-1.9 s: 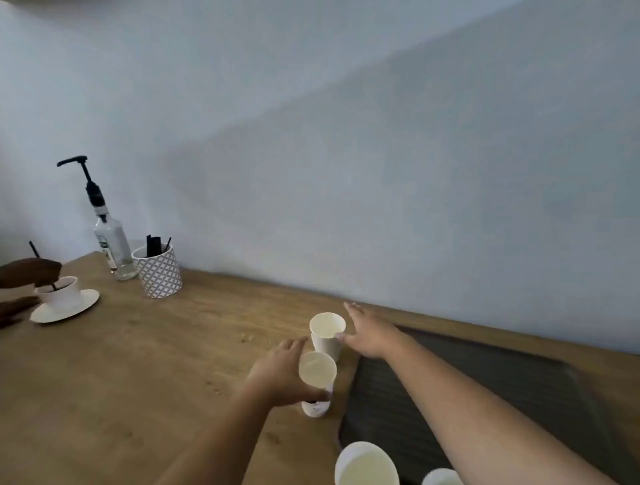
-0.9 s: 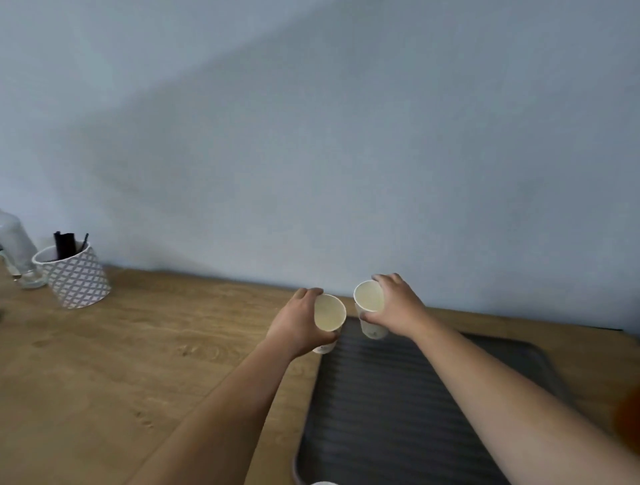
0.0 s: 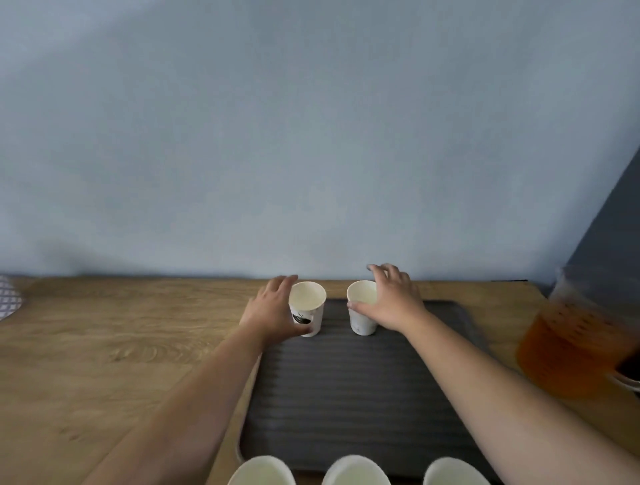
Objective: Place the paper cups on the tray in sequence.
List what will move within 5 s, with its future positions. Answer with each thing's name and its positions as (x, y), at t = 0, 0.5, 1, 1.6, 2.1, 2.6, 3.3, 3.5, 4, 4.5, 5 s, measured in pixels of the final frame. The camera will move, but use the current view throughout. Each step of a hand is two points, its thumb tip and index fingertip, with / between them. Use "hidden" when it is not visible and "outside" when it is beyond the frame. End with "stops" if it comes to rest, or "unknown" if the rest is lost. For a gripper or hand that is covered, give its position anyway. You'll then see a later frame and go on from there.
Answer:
white paper cup: (262, 474) (262, 474) (279, 471) (307, 362) (304, 375) (297, 371) stops
white paper cup: (356, 473) (356, 473) (354, 466) (372, 366) (371, 377) (371, 367) stops
white paper cup: (455, 474) (455, 474) (455, 474) (455, 474) (455, 474) (455, 474) (448, 455) (446, 395) (442, 375) (443, 376) (453, 375)
white paper cup: hidden outside outside outside outside outside outside (580, 424) (468, 312) (461, 315) (445, 310)
left hand: (311, 325)/(295, 272) outside/(290, 398) outside/(292, 427) (320, 382)/(308, 323) (327, 395)/(309, 315) outside/(452, 371) outside/(470, 415) (474, 430)/(466, 359) (460, 396)/(454, 337) (466, 398)/(448, 329) (472, 392)/(453, 335)
right hand: (347, 300)/(368, 264) outside/(328, 399) outside/(336, 431) (364, 389)/(367, 330) (374, 398)/(378, 320) (509, 437)/(493, 350) outside/(521, 401) (520, 411)/(502, 346) (444, 322)/(452, 278) (442, 328)/(456, 277) (433, 326)/(439, 289)

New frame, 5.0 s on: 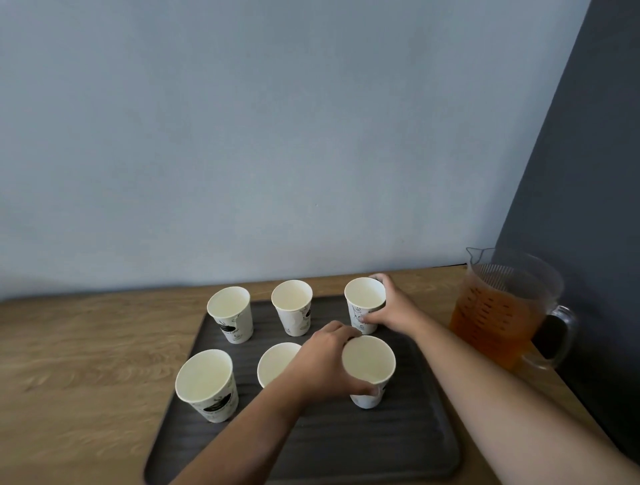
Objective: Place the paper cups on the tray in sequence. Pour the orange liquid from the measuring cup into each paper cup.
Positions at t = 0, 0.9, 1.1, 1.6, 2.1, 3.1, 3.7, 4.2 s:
white paper cup: (232, 314) (232, 314) (232, 314) (232, 314) (232, 314) (232, 314) (235, 313) (225, 290)
clear measuring jug: (505, 307) (505, 307) (505, 307) (501, 316) (495, 293) (318, 236) (307, 245) (302, 248)
left hand: (378, 388)/(367, 330) (401, 360)/(385, 297) (449, 353)/(427, 292) (495, 320)/(463, 277) (500, 305)/(457, 263) (235, 296)/(205, 259) (246, 316)/(222, 291) (239, 294)/(216, 267)
right hand: (359, 321)/(367, 282) (430, 282)/(430, 267) (545, 284)/(543, 278) (553, 310)/(539, 334) (554, 268)/(550, 303) (335, 165)/(364, 185) (305, 184)/(329, 194) (277, 188)/(314, 189)

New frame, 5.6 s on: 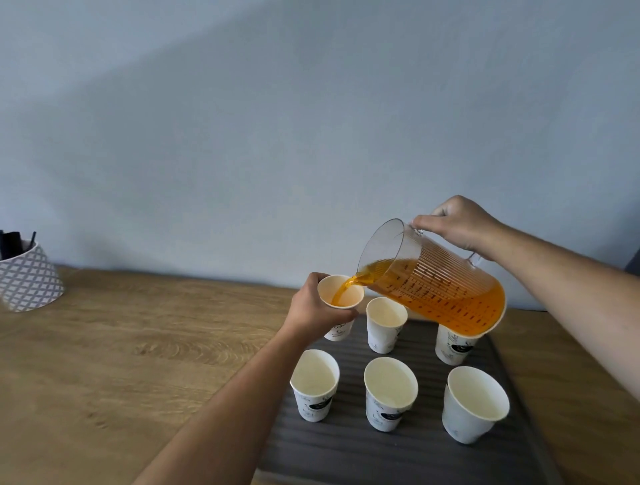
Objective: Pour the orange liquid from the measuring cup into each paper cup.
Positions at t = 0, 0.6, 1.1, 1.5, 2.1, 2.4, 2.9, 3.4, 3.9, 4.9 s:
white paper cup: (340, 305) (339, 308) (340, 308) (337, 297) (330, 320) (328, 324) (322, 318) stops
white paper cup: (385, 324) (385, 324) (385, 324) (385, 324) (385, 324) (385, 324) (385, 324) (393, 306) (391, 303) (394, 316)
clear measuring jug: (430, 277) (430, 278) (428, 280) (430, 262) (443, 253) (441, 256) (475, 256) (504, 268) (503, 285) (508, 296)
left hand: (359, 311)/(333, 280) (357, 312)/(332, 282) (357, 310)/(332, 281) (351, 300)/(330, 274) (341, 326)/(320, 300) (341, 332)/(319, 302) (397, 335)/(375, 281) (405, 318)/(383, 284) (412, 312)/(385, 279) (414, 325)/(386, 288)
right hand: (407, 221)/(447, 228) (408, 223)/(447, 230) (408, 223)/(447, 231) (442, 200)/(474, 215) (477, 197)/(503, 216) (473, 202)/(501, 224) (512, 196)/(543, 218) (541, 207)/(575, 231) (504, 212)/(547, 229) (476, 234)/(530, 243)

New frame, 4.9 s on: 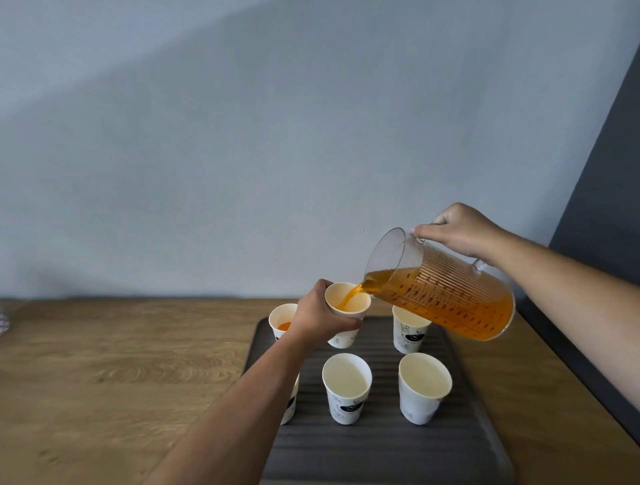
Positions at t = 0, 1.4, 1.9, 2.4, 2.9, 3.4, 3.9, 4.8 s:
white paper cup: (346, 313) (345, 318) (345, 318) (351, 313) (357, 321) (352, 327) (348, 323) (348, 323)
white paper cup: (410, 329) (410, 329) (410, 329) (410, 329) (410, 329) (410, 329) (410, 329) (425, 306)
clear measuring jug: (438, 284) (443, 282) (444, 284) (444, 278) (470, 278) (472, 283) (518, 293) (538, 301)
left hand: (364, 319)/(338, 288) (363, 324)/(336, 292) (363, 323)/(336, 292) (367, 316)/(340, 288) (371, 328)/(344, 299) (367, 337)/(341, 300) (418, 335)/(392, 286) (441, 314)/(414, 277)
right hand: (408, 231)/(450, 235) (413, 229)/(452, 234) (413, 230)/(455, 235) (450, 216)/(478, 228) (495, 220)/(521, 242) (497, 228)/(525, 251) (548, 231)/(575, 257) (550, 236)/(587, 260)

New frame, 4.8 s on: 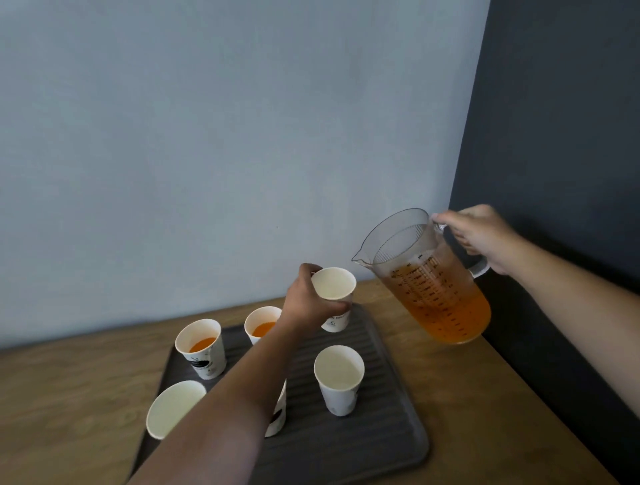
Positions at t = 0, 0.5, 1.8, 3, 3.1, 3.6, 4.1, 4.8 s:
white paper cup: (334, 297) (325, 315) (332, 319) (328, 316) (328, 315) (324, 313) (329, 305) (331, 320)
clear measuring jug: (425, 276) (432, 284) (435, 281) (431, 274) (429, 273) (421, 275) (414, 277) (412, 291)
left hand: (349, 303)/(322, 270) (343, 318)/(314, 286) (351, 329)/(319, 288) (347, 327)/(315, 284) (347, 326)/(314, 284) (345, 318)/(313, 285) (346, 308)/(316, 279) (346, 323)/(318, 298)
right hand: (429, 213)/(458, 232) (405, 219)/(449, 233) (396, 225)/(440, 228) (386, 220)/(437, 220) (386, 220)/(436, 220) (396, 212)/(439, 219) (432, 214)/(453, 237) (430, 236)/(454, 256)

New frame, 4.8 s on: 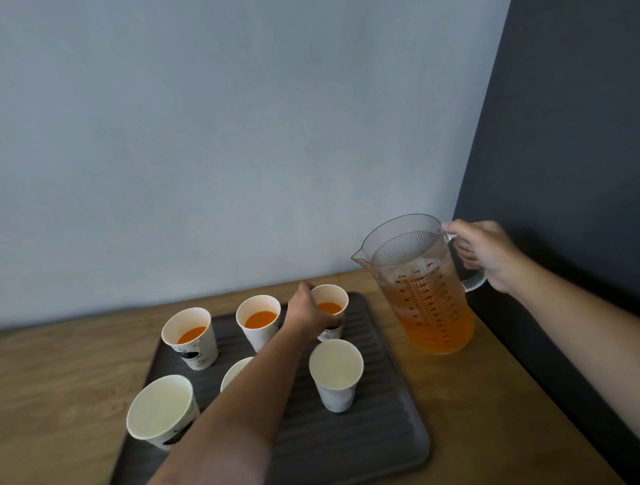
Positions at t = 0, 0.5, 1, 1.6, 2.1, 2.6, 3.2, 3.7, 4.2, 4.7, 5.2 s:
white paper cup: (164, 412) (164, 412) (159, 432) (150, 387) (155, 381) (159, 386) (157, 399) (159, 406) (155, 408) (161, 415) (173, 429)
white paper cup: (329, 311) (319, 327) stops
clear measuring jug: (418, 284) (392, 265) (311, 287) (283, 292) (268, 306) (270, 309) (274, 314) (274, 315) (269, 317) (288, 287) (320, 284)
left hand: (345, 315)/(316, 287) (267, 298)/(238, 262) (188, 438)/(157, 366) (183, 385)/(153, 336) (188, 379)/(160, 333) (195, 382)/(166, 336) (195, 395)/(166, 346) (196, 401)/(165, 351) (193, 402)/(160, 353) (194, 408)/(165, 365) (203, 429)/(170, 383)
right hand: (441, 223)/(467, 246) (415, 182)/(450, 207) (325, 193)/(369, 224) (262, 202)/(303, 215) (218, 234)/(267, 229) (212, 248)/(259, 242) (214, 258)/(261, 253) (213, 261)/(258, 260) (215, 254)/(260, 247) (280, 197)/(318, 209) (335, 197)/(374, 231)

